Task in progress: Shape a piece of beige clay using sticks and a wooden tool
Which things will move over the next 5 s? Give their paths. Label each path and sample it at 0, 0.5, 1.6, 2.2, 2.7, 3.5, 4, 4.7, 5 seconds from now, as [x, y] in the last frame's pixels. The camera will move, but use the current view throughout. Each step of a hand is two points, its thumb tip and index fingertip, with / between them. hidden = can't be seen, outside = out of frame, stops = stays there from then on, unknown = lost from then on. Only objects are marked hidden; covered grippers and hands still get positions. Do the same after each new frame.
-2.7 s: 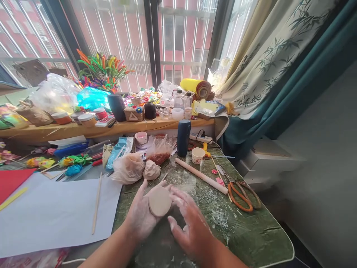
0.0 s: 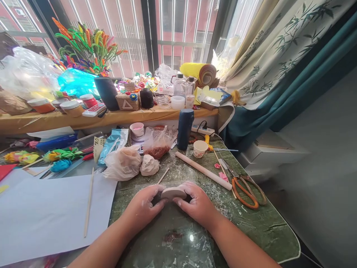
flat beige clay disc: [173, 194] [173, 192] [174, 188] [171, 191] [169, 205] [172, 197] [167, 200] stops
left hand: [165, 200]/[168, 197] [164, 198]/[167, 195] [166, 200]/[168, 189] [167, 205]/[166, 189] [170, 229]/[166, 182] [164, 200]/[165, 199] [158, 201]/[159, 201] [158, 205]/[159, 203] [160, 206]/[160, 205]
right hand: [175, 199]/[175, 198] [177, 196]/[175, 198] [178, 191]/[177, 192] [174, 188]/[170, 187] [175, 201]/[174, 204] [173, 204]/[170, 197] [173, 211]/[169, 204] [176, 211]/[172, 208] [177, 208]/[173, 206]

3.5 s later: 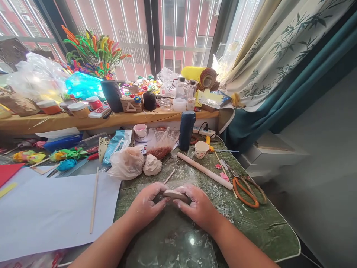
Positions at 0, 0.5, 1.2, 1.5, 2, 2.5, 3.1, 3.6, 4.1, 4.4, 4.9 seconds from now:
flat beige clay disc: [175, 195] [170, 198] [168, 199] [170, 200] [170, 199] [169, 197] [168, 197] [171, 196] [173, 202] [173, 199] [175, 197]
left hand: [167, 197]/[168, 197] [161, 199]/[162, 199] [161, 202]/[162, 201] [163, 203]/[163, 203] [164, 205]/[165, 202] [164, 202]/[166, 202] [164, 201]/[166, 197] [166, 202]/[168, 196] [166, 203]/[170, 198] [165, 200]/[167, 200] [163, 201]/[167, 199]
right hand: [176, 201]/[173, 195] [176, 209]/[172, 202] [179, 209]/[175, 206] [180, 206]/[176, 204] [178, 207]/[174, 205] [180, 205]/[176, 201] [182, 204]/[177, 199] [183, 201]/[178, 196] [179, 205]/[179, 206] [178, 207]/[179, 208] [180, 204]/[179, 204]

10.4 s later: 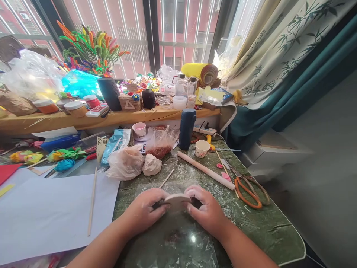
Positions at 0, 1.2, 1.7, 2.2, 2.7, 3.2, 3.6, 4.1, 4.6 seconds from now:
left hand: [166, 206]/[171, 205] [167, 204]/[171, 204] [167, 202]/[171, 202] [166, 202]/[169, 192] [163, 199]/[166, 197] [165, 199]/[168, 194] [165, 198]/[167, 196] [165, 201]/[169, 197] [165, 201]/[169, 200]
right hand: [184, 205]/[183, 205] [177, 206]/[179, 207] [178, 205]/[179, 207] [179, 203]/[179, 203] stops

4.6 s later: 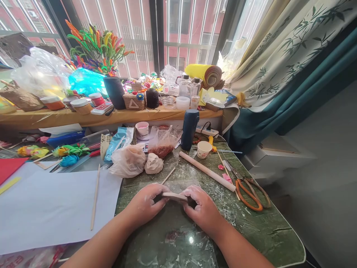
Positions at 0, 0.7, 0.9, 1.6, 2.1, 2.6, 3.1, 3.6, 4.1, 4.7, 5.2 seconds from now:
thin wooden stick: [166, 178] [166, 178] [166, 178] [166, 178] [166, 178] [166, 178] [166, 178] [166, 178] [164, 183] [164, 175] [155, 175]
left hand: [166, 199]/[171, 198] [166, 197]/[170, 196] [166, 197]/[170, 192] [166, 197]/[169, 193] [167, 197]/[169, 196] [166, 197]/[168, 196] [166, 198]/[168, 196] [163, 201]/[168, 187] [157, 191]/[163, 186] [169, 198]/[172, 197] [151, 187]/[155, 179]
right hand: [183, 202]/[179, 202] [183, 202]/[179, 199] [183, 204]/[179, 202] [183, 202]/[182, 203] [182, 203]/[183, 204] [182, 201]/[183, 205] [181, 202]/[183, 205] [182, 202]/[184, 206] [181, 201]/[186, 206] [181, 203]/[180, 202] [180, 201]/[180, 203]

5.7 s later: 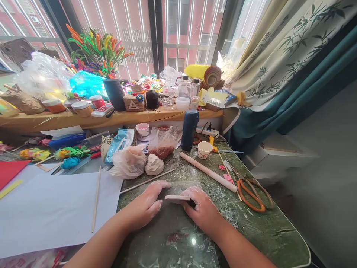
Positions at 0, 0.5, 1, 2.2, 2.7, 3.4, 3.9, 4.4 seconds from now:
left hand: [161, 204]/[171, 188] [167, 199]/[170, 200] [167, 199]/[171, 196] [166, 196]/[171, 193] [167, 197]/[170, 195] stops

